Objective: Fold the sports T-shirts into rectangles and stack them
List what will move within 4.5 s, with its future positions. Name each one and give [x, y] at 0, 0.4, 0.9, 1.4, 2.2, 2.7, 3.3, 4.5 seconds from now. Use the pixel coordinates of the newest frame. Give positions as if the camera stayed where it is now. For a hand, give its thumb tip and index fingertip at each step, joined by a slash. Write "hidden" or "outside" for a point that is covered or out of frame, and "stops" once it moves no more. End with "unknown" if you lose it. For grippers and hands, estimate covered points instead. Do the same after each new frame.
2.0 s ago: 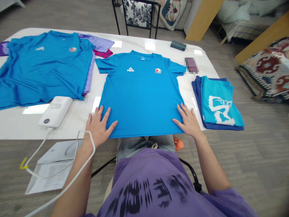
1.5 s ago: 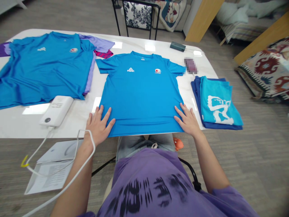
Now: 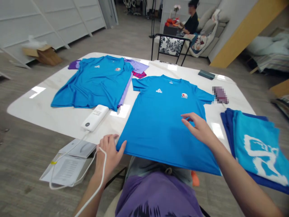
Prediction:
blue sports T-shirt: [168, 118] [158, 120] [158, 114] [181, 116] [173, 117] [174, 116] [175, 120] [167, 115]
left hand: [124, 141]/[118, 136] [127, 145]/[125, 146] [133, 146]/[132, 146] [178, 163]/[174, 158] [164, 147]/[170, 132] [165, 151]/[169, 132] [225, 186]/[225, 172] [165, 155]/[169, 148]
right hand: [182, 121]/[179, 116] [133, 81]/[137, 83] [136, 71]/[139, 74] unknown

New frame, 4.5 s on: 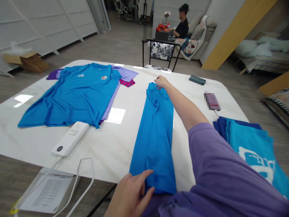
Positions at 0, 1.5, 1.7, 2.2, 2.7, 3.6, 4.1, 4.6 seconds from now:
blue sports T-shirt: [156, 130] [156, 131] [156, 131] [159, 149] [166, 165] [159, 132] [159, 131] outside
left hand: [150, 186]/[155, 175] [149, 186]/[152, 168] [134, 192]/[142, 179] outside/[142, 214] [146, 166]/[149, 156] [152, 110]/[146, 106] unknown
right hand: [155, 82]/[156, 79] [161, 130]/[160, 125] [166, 198]/[163, 173] outside/[173, 212] [208, 178]/[197, 164] [175, 113]/[181, 111] [179, 112]/[181, 110] unknown

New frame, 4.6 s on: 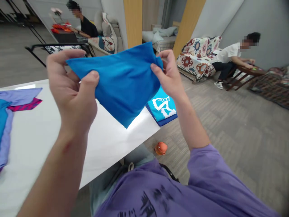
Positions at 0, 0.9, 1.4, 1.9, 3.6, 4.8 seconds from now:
blue sports T-shirt: [124, 83] [160, 103] [165, 99] stops
blue sports T-shirt: [3, 121] [3, 121] [3, 121] outside outside [89, 133]
left hand: [96, 77]/[83, 56] [168, 118]/[163, 105] [54, 138]/[45, 134] outside [36, 162]/[46, 157] [45, 203]/[33, 190]
right hand: [152, 61]/[151, 60] [158, 96]/[158, 91] unknown

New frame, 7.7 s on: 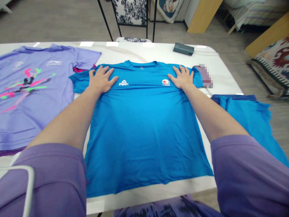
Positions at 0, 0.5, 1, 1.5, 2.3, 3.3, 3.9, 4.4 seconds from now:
blue sports T-shirt: [144, 121] [148, 132] [148, 132] [146, 133] [140, 142] [157, 150] [159, 143] [159, 143]
left hand: [117, 77]/[111, 70] [123, 137]/[116, 118] [111, 173]/[101, 151] [103, 92]/[94, 88] [78, 208]/[72, 205] outside [153, 175]/[150, 153] [151, 176]/[149, 153]
right hand: [168, 75]/[174, 67] [171, 138]/[176, 115] [189, 180]/[191, 145] [182, 84]/[187, 79] [87, 98]/[94, 95] unknown

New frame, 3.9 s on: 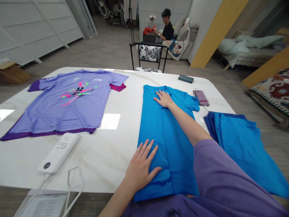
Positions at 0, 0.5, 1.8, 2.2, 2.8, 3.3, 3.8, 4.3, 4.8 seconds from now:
blue sports T-shirt: [166, 139] [166, 139] [170, 136] [157, 135] [156, 135] [157, 136] [157, 136] [157, 137] [158, 132]
left hand: [160, 167]/[159, 146] [158, 167]/[159, 145] [203, 191]/[210, 188] [160, 193]/[167, 185] [156, 175]/[161, 160] [151, 179]/[158, 160] [149, 178]/[158, 158] [150, 178]/[159, 158] [157, 184]/[160, 163]
right hand: [154, 98]/[156, 92] [165, 94]/[168, 90] [186, 86]/[187, 80] [154, 83]/[157, 77] [154, 91]/[153, 91] [172, 92]/[171, 89] [171, 86]/[170, 85] [164, 90]/[164, 88] [158, 118]/[157, 108]

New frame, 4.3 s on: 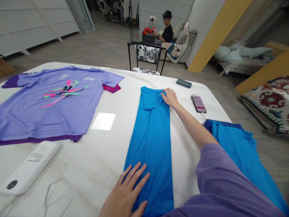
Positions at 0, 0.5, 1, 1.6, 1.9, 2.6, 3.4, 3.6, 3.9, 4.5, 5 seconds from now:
blue sports T-shirt: [151, 145] [152, 141] [152, 141] [154, 151] outside [152, 140] [144, 140] [146, 137] [176, 106] [235, 152] [229, 158]
left hand: [142, 198]/[152, 174] [149, 205]/[153, 180] [122, 216]/[137, 205] outside outside [144, 122]/[141, 112] [142, 121]/[135, 119] [149, 120]/[142, 114] unknown
right hand: [161, 94]/[161, 92] [153, 126]/[153, 114] outside/[164, 206] outside outside [164, 121]/[165, 111] [166, 122]/[168, 121] [174, 121]/[175, 118] outside outside [246, 151]/[245, 142]

